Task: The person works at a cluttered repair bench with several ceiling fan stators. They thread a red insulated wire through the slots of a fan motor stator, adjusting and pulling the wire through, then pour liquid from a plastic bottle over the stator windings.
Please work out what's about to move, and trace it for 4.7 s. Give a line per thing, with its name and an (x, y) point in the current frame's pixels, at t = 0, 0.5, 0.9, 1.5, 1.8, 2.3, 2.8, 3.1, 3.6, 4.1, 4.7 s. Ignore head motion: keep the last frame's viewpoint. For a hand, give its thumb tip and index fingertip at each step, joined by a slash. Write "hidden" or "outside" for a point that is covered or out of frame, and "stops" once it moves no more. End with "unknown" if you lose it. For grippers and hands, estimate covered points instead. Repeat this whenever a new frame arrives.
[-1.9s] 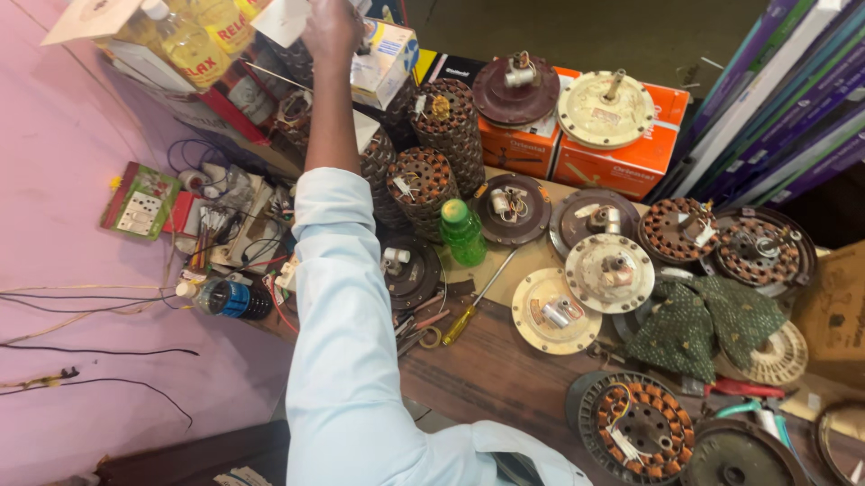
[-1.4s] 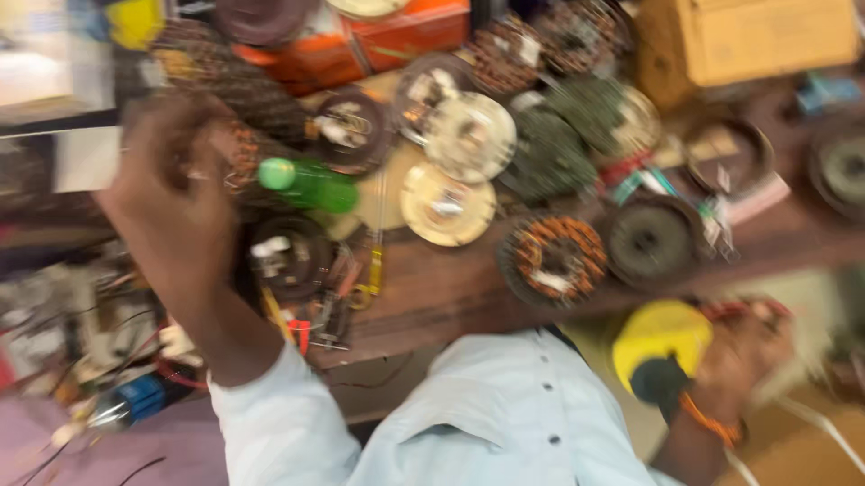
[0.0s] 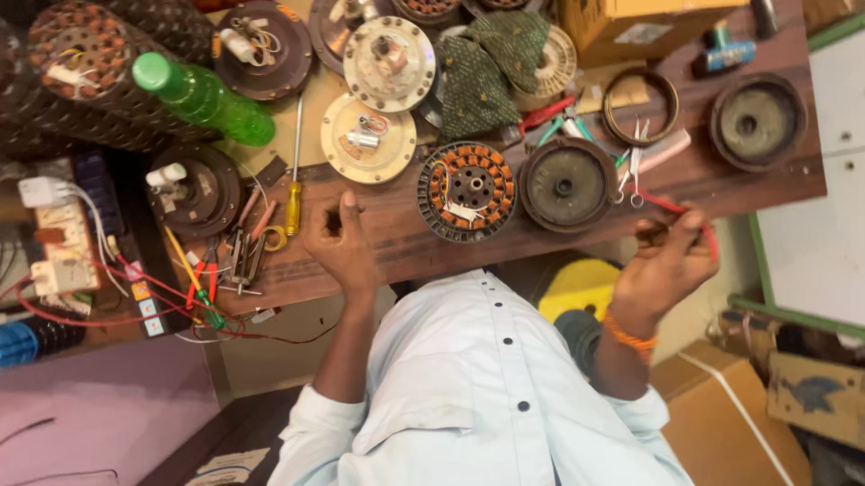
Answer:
short red insulated wire: (680, 211) (687, 265) (661, 232) (656, 222) (636, 210) (650, 221) (569, 159) (526, 188) (529, 193) (518, 199) (524, 163)
left hand: (379, 195)/(387, 205) (474, 194)/(475, 173) (454, 185)/(440, 146) (433, 177)/(407, 144) (448, 167)/(434, 138) (442, 163)/(427, 125) (400, 197)/(401, 190) (409, 219)/(411, 211) (399, 217)/(400, 209) (396, 219)/(396, 213) (435, 212)/(435, 202)
right hand: (679, 212)/(665, 209) (707, 263)/(711, 262) (675, 229)/(674, 227) (673, 219)/(669, 214) (656, 207)/(658, 202) (667, 217)/(668, 208) (568, 158)/(577, 154) (520, 178)/(523, 178) (533, 193)/(532, 197) (518, 198)/(519, 196) (520, 159)/(527, 153)

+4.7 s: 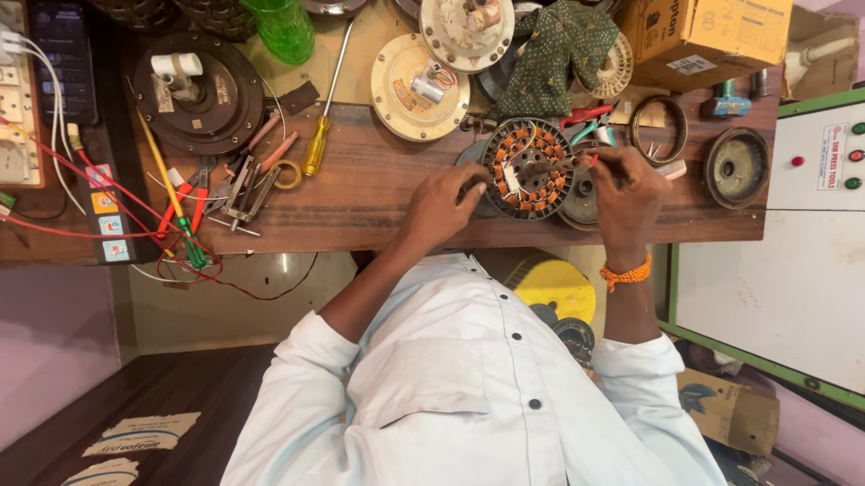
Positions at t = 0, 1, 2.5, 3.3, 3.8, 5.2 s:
short red insulated wire: (589, 161) (594, 183) (576, 148) (579, 139) (560, 110) (495, 146)
left hand: (482, 188)/(483, 177) (512, 170)/(515, 154) (508, 162)/(510, 153) (534, 125)/(526, 85) (531, 107)/(514, 92) (457, 90)/(457, 79)
right hand: (587, 156)/(595, 152) (591, 173)/(592, 166) (570, 160)/(571, 155) (584, 137)/(573, 140) (571, 110)/(556, 102) (504, 157)/(490, 138)

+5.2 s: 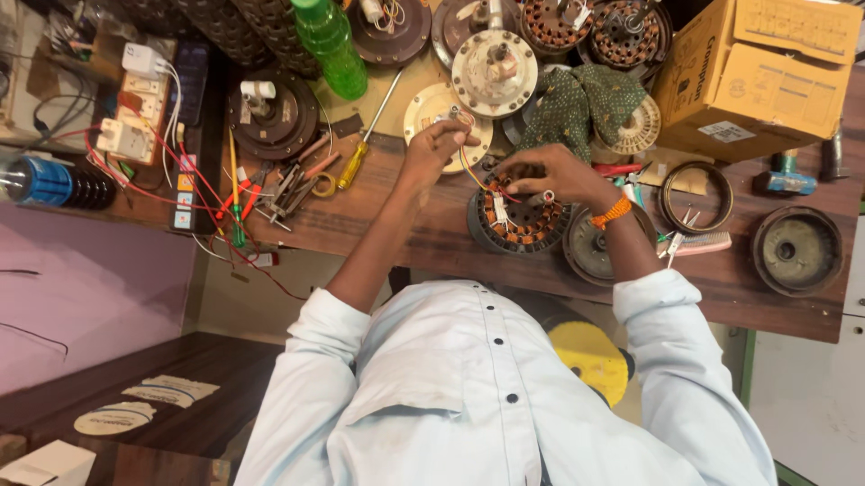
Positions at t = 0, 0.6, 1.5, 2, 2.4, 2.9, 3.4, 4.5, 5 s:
short red insulated wire: (497, 182) hidden hidden hidden hidden hidden hidden (625, 164) (619, 168)
left hand: (469, 129)/(474, 122) (513, 168)/(518, 162) (534, 185)/(547, 174) (538, 180)/(546, 168) (540, 177)/(546, 166) (540, 178)/(545, 166) (542, 177)/(546, 165) (506, 167)/(552, 167) (480, 162)/(480, 159)
right hand: (503, 193)/(496, 175) (536, 182)/(539, 172) (552, 168)/(545, 176) (542, 177)/(544, 167) (550, 184)/(558, 156) (550, 185)/(557, 163) (545, 179)/(548, 164) (597, 156)/(570, 160) (555, 194)/(548, 173)

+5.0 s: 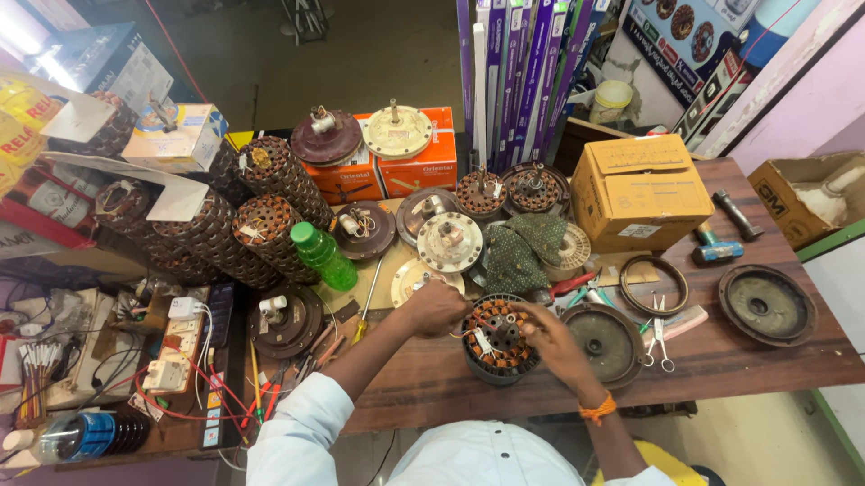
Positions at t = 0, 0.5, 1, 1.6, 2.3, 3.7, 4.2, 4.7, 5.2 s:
short red insulated wire: (563, 287) (557, 292) (551, 297) (509, 308) (523, 305) (543, 309) (548, 307) stops
left hand: (458, 313)/(458, 312) (474, 324)/(463, 321) (484, 340)/(486, 334) (487, 346)/(490, 332) (482, 332)/(490, 323) (493, 347)/(491, 327) (496, 349)/(497, 335) (501, 362)/(502, 350) (498, 353)/(496, 350)
right hand: (522, 321)/(513, 307) (513, 317)/(510, 312) (554, 301)/(544, 299) (510, 325)/(511, 312) (524, 318)/(525, 302) (530, 323)/(533, 315) stops

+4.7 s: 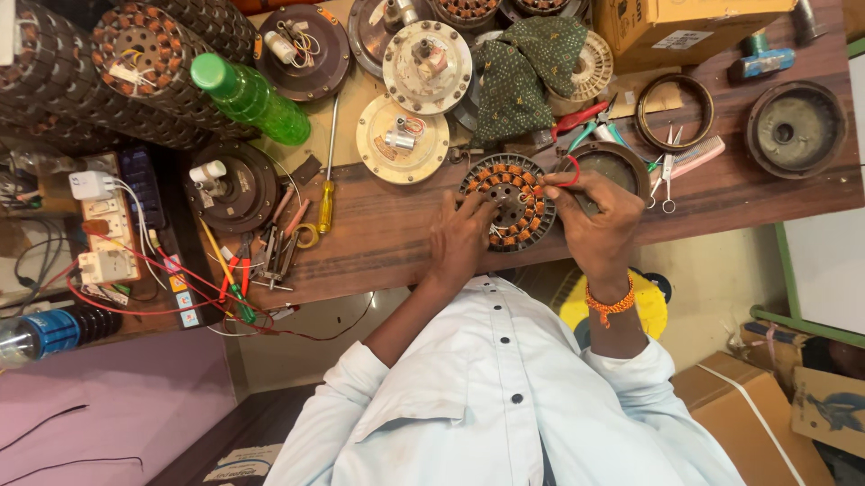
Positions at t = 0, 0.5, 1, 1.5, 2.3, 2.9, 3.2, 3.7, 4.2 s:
short red insulated wire: (574, 173) (572, 164) (710, 93) (643, 117) (558, 148) (558, 148) (558, 148) (558, 148) hidden
left hand: (492, 215)/(493, 203) (488, 206)/(485, 202) (491, 210)/(483, 198) (474, 208)/(482, 194) (490, 200)/(485, 189) (510, 185)/(507, 176) (508, 184)/(505, 174) (504, 171)/(500, 179) (509, 162)/(509, 166)
right hand: (549, 184)/(553, 175) (546, 182)/(550, 170) (685, 134)/(685, 117) (520, 203)/(517, 177) (536, 182)/(520, 175) (521, 186)/(524, 178) (524, 181)/(526, 175) (540, 189)/(535, 179) (522, 174)/(527, 173)

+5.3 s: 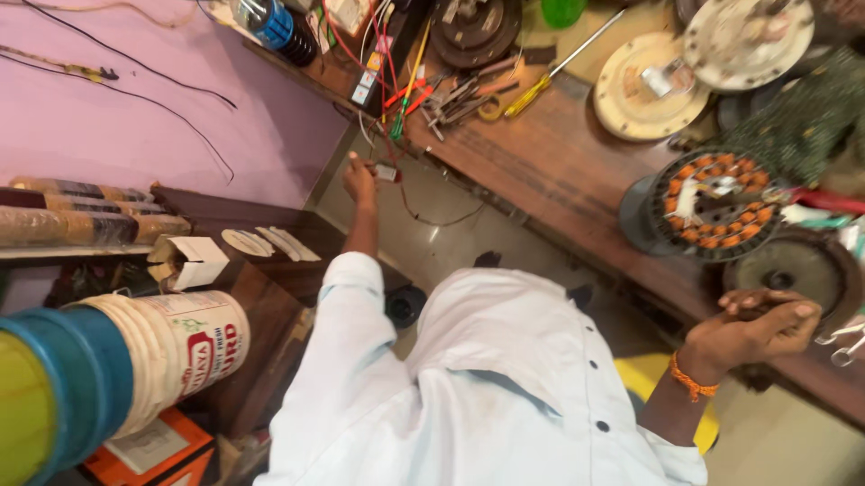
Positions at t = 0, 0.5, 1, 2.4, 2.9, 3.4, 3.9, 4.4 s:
long red test leads: (419, 219) (403, 202) (485, 313) (564, 396) (615, 385) (660, 375) (700, 366) (856, 306)
left hand: (347, 133)/(374, 152) (426, 165)/(414, 139) (492, 204)/(497, 214) (454, 193)/(466, 206) outside outside (568, 162)/(592, 146) (727, 257)/(741, 268)
right hand: (816, 308)/(771, 304) (657, 371)/(633, 368) (607, 314)/(596, 313) outside unknown

